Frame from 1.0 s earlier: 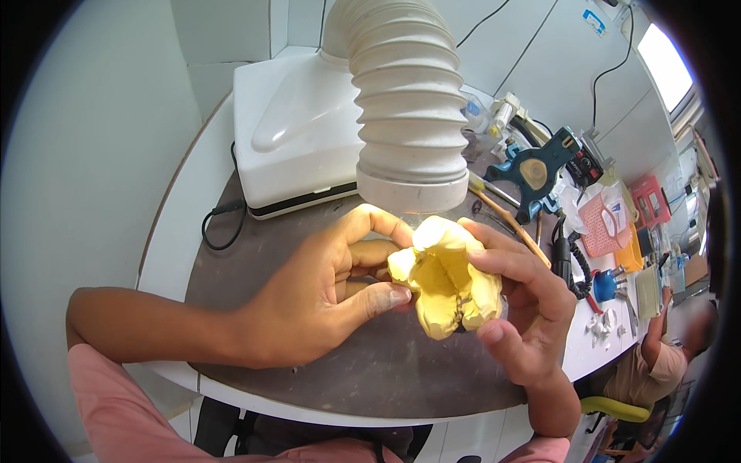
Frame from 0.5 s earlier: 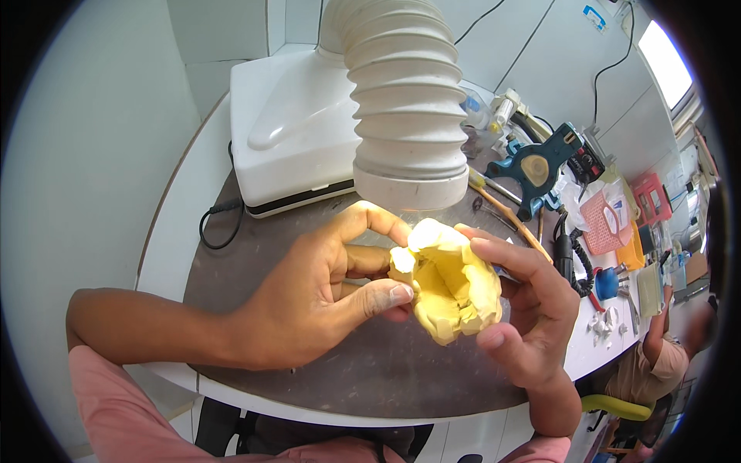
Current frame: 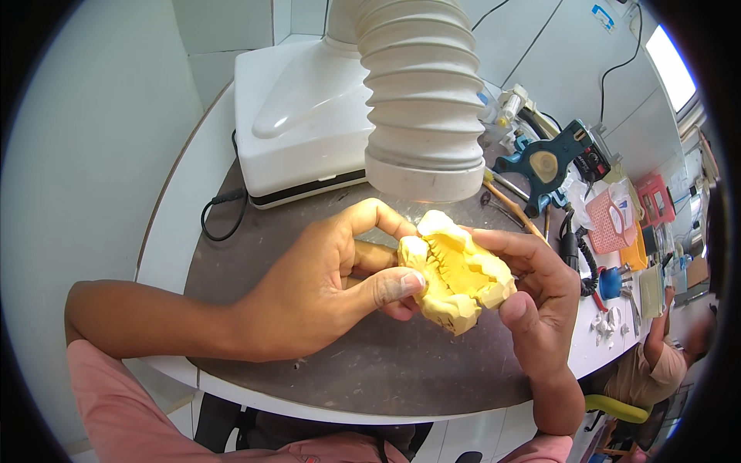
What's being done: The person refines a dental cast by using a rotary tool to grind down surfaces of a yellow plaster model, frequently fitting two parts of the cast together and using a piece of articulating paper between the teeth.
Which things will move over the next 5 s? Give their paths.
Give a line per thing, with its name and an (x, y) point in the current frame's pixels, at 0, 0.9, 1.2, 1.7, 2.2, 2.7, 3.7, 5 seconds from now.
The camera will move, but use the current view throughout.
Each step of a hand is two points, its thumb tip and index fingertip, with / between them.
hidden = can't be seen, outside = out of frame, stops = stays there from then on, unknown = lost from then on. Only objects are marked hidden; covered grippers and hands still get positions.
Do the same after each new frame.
yellow plaster dental cast with prepared tooth: (433, 289) (432, 288) (431, 288) (427, 284) (429, 292) (412, 289) (422, 273) (416, 235)
yellow plaster opposing dental cast: (470, 262) (462, 261) (462, 260) (503, 221) (498, 219) (489, 193) (485, 184) (485, 184)
left hand: (419, 277)/(412, 243) (421, 276)/(408, 255) (421, 272)/(410, 252) (395, 288)/(423, 235) (399, 300)/(432, 246) (386, 284)/(407, 256) (401, 241)/(405, 235) (424, 274)/(413, 205)
right hand: (492, 308)/(481, 233) (480, 306)/(477, 234) (475, 309)/(477, 233) (556, 229)/(526, 201) (553, 214)/(519, 195) (522, 157)/(497, 165) (447, 263)/(451, 245) (437, 270)/(437, 260)

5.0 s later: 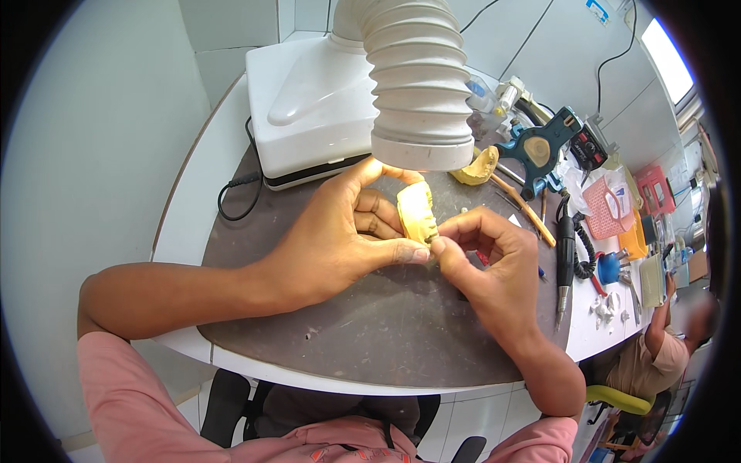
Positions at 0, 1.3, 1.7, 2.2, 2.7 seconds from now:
yellow plaster dental cast with prepared tooth: (417, 213) (424, 250) stops
black and silver rotary handpiece: (565, 255) (565, 255) (567, 254) (586, 284) (500, 289)
small dental crown: (432, 238) (430, 231) (423, 223) (420, 221) (414, 217)
left hand: (425, 248)/(414, 187) (425, 233)/(432, 230) (415, 223)/(427, 220) (406, 214)/(417, 218) (402, 206)/(416, 219)
right hand: (438, 246)/(437, 238) (582, 226)/(590, 234) (562, 274)/(571, 298) (553, 247)/(551, 231) (438, 263)/(470, 224)

